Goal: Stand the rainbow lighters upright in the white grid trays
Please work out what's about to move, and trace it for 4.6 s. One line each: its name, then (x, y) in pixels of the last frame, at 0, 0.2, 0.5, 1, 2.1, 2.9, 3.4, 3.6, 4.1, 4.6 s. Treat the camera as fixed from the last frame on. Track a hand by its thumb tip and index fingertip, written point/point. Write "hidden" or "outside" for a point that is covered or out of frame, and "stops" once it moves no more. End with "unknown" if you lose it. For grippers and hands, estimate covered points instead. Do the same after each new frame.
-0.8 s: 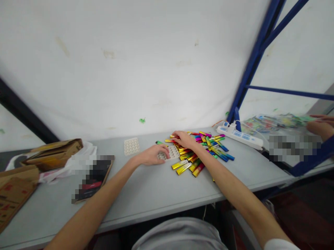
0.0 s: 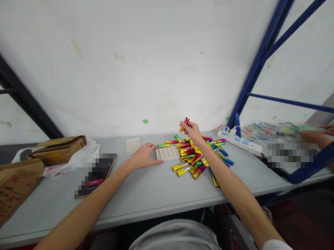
red and gold lighter: (184, 124) (185, 122) (175, 133) (175, 138) (168, 142) (159, 145) stops
green and gold lighter: (164, 146) (164, 146) (164, 146) (164, 146) (164, 146) (166, 143) (167, 142) (169, 134) (172, 137) (172, 139)
right hand: (181, 121)/(181, 127) (183, 117)/(181, 124) (171, 131)/(174, 139) (172, 137)/(177, 143) (164, 142)/(168, 146) (157, 146)/(160, 146) (165, 146)/(163, 143) (169, 138)/(168, 134) (165, 135)/(171, 144) (167, 138)/(173, 144)

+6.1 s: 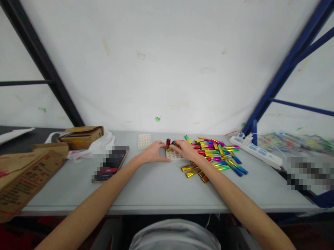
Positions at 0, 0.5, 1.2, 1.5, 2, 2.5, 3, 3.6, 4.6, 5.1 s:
blue and gold lighter: hidden hidden hidden (223, 176) (206, 135) (189, 138) (184, 140) (187, 143) (181, 142) (173, 147)
right hand: (169, 146)/(173, 149) (169, 137)/(175, 143) (226, 171)/(214, 167) (228, 180)/(220, 176) (203, 134)/(202, 131) (188, 133)/(183, 135) (184, 135)/(181, 143) (180, 140)/(184, 149) (177, 141)/(178, 147) (172, 145)/(177, 151)

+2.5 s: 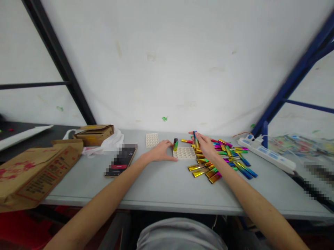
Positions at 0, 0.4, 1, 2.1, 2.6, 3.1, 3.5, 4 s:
blue and gold lighter: (196, 138) (191, 140) (194, 143) (188, 142) (180, 147) (177, 147) stops
right hand: (195, 133)/(190, 135) (191, 135)/(188, 142) (186, 140)/(190, 149) (184, 140)/(184, 146) (179, 144)/(184, 150) (175, 148)/(178, 150) (189, 144)/(189, 146) (190, 142)/(188, 139)

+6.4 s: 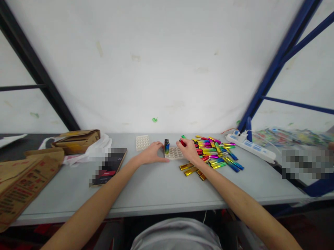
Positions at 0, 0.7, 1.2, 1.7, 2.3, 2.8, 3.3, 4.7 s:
red and gold lighter: (183, 143) (173, 149) (171, 148) (168, 150) stops
green and gold lighter: (184, 138) (184, 138) (184, 138) (184, 138) (184, 137) (182, 132) (184, 141) (174, 148)
right hand: (177, 142)/(183, 148) (171, 144)/(175, 150) (169, 149)/(173, 154) (166, 152)/(170, 152) (184, 138)/(186, 134) (180, 132)/(180, 133) (183, 133)/(186, 144) (172, 143)/(175, 144)

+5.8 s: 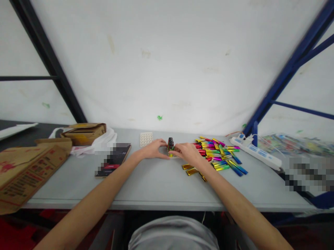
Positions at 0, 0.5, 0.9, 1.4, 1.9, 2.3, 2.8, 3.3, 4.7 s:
red and gold lighter: hidden hidden (196, 145) (192, 139) (189, 138) (191, 141) (191, 141) (190, 142) (176, 144)
right hand: (170, 153)/(175, 152) (195, 143)/(194, 141) (192, 148)/(192, 149) (190, 137)/(189, 137) (186, 136)/(184, 140) (183, 138)/(189, 146) (184, 137)/(189, 146) (183, 140)/(188, 148) (193, 138)/(189, 137)

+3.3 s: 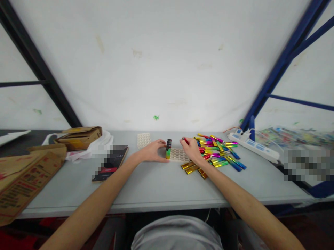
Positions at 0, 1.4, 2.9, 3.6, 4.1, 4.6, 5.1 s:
red and gold lighter: (186, 141) (173, 144) stops
silver and gold lighter: hidden (192, 135) (186, 137) (186, 141) (180, 140) (177, 146) (174, 147)
right hand: (180, 139)/(186, 146) (191, 136)/(187, 135) (186, 131)/(185, 141) (185, 134)/(187, 145) (178, 137)/(178, 140) (173, 146)/(177, 147) (172, 147)/(175, 145)

